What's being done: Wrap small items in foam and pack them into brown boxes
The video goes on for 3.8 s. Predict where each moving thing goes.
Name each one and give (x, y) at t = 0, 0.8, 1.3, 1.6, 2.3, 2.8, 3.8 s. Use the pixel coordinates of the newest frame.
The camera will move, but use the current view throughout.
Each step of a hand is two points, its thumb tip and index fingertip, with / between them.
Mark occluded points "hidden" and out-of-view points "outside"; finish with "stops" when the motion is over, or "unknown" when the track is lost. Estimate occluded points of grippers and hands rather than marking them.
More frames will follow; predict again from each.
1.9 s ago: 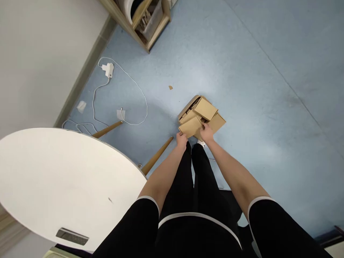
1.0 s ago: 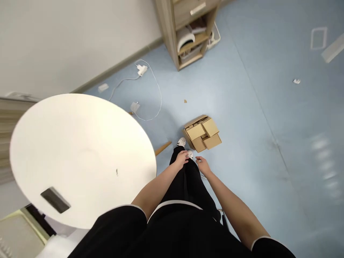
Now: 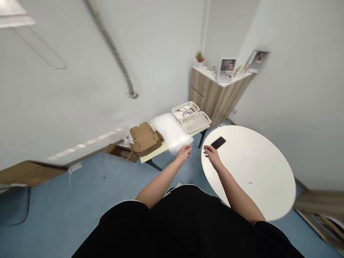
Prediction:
small clear plastic case: hidden hidden hidden (184, 119) (225, 150) (245, 162) (230, 168)
left hand: (193, 148)/(192, 147) (166, 124)/(166, 125) (170, 123)/(170, 124) (177, 120)/(177, 119) (227, 152)/(229, 150) (247, 158)/(244, 159) (232, 163)/(234, 163)
right hand: (206, 149)/(204, 147) (188, 123)/(188, 122) (187, 124)/(190, 122) (180, 119)/(184, 117) (223, 149)/(231, 147) (252, 169)/(252, 163) unknown

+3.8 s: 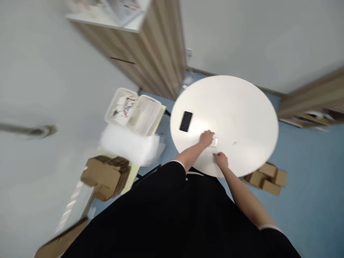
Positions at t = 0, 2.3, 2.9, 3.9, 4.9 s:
small clear plastic case: (213, 145) (211, 145) (212, 145) (215, 152) (213, 154)
set of red press-on nails: hidden (209, 149) hidden (215, 153) (213, 155)
left hand: (213, 139)/(215, 136) (207, 149)/(206, 144) unknown

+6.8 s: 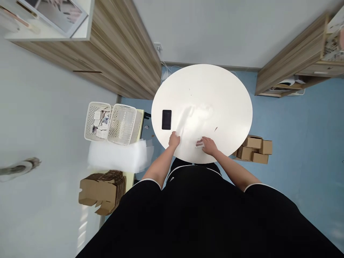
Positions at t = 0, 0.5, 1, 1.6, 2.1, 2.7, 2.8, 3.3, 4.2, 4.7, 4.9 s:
small clear plastic case: (200, 143) (206, 146) (187, 147) (187, 145) (189, 145) (194, 144) (194, 144) hidden hidden hidden hidden
set of red press-on nails: (200, 143) (193, 145) (186, 147) (187, 145) hidden hidden hidden hidden hidden hidden hidden
left hand: (179, 137)/(177, 132) (185, 148)/(189, 141) (178, 143)/(178, 138) (180, 144)/(179, 142) (187, 144)/(187, 145) (188, 149)/(192, 146) (188, 149)/(192, 146) (188, 150)/(192, 145) (194, 125)/(196, 122) (193, 134)/(197, 135) (189, 143)/(191, 144)
right hand: (203, 146)/(200, 140) (207, 150)/(208, 145) (189, 151)/(188, 145) (189, 150)/(188, 143) (189, 150)/(187, 143) (201, 145)/(203, 140) (200, 144)/(201, 142) (191, 145)/(189, 144) (190, 154)/(187, 147) stops

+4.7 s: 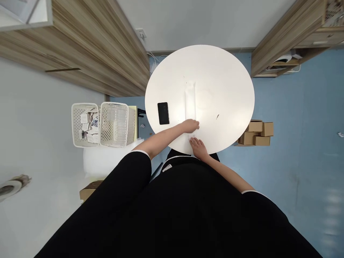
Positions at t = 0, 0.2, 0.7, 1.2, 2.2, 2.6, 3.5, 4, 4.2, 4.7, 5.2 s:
white foam sheet: (190, 115) (190, 115) (191, 116) (190, 111) (190, 108) (190, 107) (190, 119) (190, 118) (190, 117) (191, 119) (192, 127)
left hand: (195, 125)/(198, 126) (191, 135)/(193, 136) (191, 135)/(194, 135) (192, 133)/(197, 129) unknown
right hand: (195, 148)/(189, 141) (195, 147)/(189, 140) (194, 141)/(189, 140) (194, 136)/(190, 134) (196, 123)/(193, 119) (194, 131)/(189, 124) (194, 136)/(192, 131) (197, 130)/(196, 130) (196, 130)/(197, 128) (195, 133)/(190, 126) (196, 139)/(194, 133)

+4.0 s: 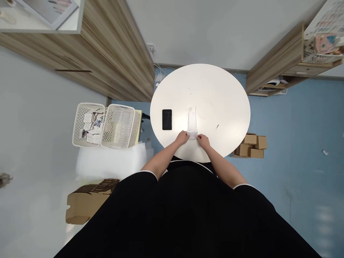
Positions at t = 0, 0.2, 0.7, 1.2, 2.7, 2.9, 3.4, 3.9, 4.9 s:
white foam sheet: (192, 125) (192, 125) (194, 126) (194, 133) stops
brown cardboard box blank: (86, 205) (86, 205) (86, 205) (86, 205) (86, 205) (86, 205) (86, 205) (86, 205) (94, 215)
left hand: (189, 135)/(188, 137) (188, 135)/(187, 131) (188, 140)/(192, 134) (190, 146)/(191, 143) (192, 137)/(193, 134) (192, 131)/(193, 129) (189, 135)/(188, 131) (148, 183)/(146, 178) (104, 230)/(107, 227)
right hand: (197, 138)/(197, 138) (197, 137)/(198, 136) (196, 140)/(191, 134) (197, 146)/(194, 141) (199, 137)/(198, 134) (199, 134)/(200, 130) (198, 132)/(197, 130) (145, 173)/(145, 170) (106, 190)/(109, 188)

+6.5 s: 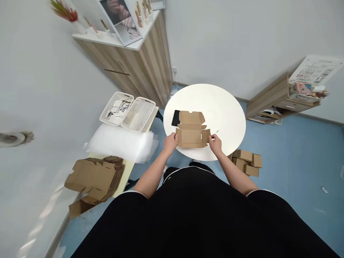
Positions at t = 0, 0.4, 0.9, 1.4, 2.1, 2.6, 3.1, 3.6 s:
white foam sheet: (198, 133) (198, 133) (197, 129) (188, 132) stops
brown cardboard box blank: (192, 130) (217, 133) (216, 134) (210, 131) stops
left hand: (176, 136)/(176, 138) (202, 135)/(202, 136) (196, 136)/(201, 129) (189, 139)/(193, 130) (198, 146)/(196, 134) (200, 141)/(197, 130) (200, 142)/(201, 135) (202, 142)/(201, 135)
right hand: (209, 137)/(209, 140) (232, 143)/(231, 144) (230, 147)/(230, 147) (222, 143)/(222, 143) (218, 127)/(219, 128) (218, 132)/(218, 131) (218, 133)/(217, 132) (222, 132)/(221, 133)

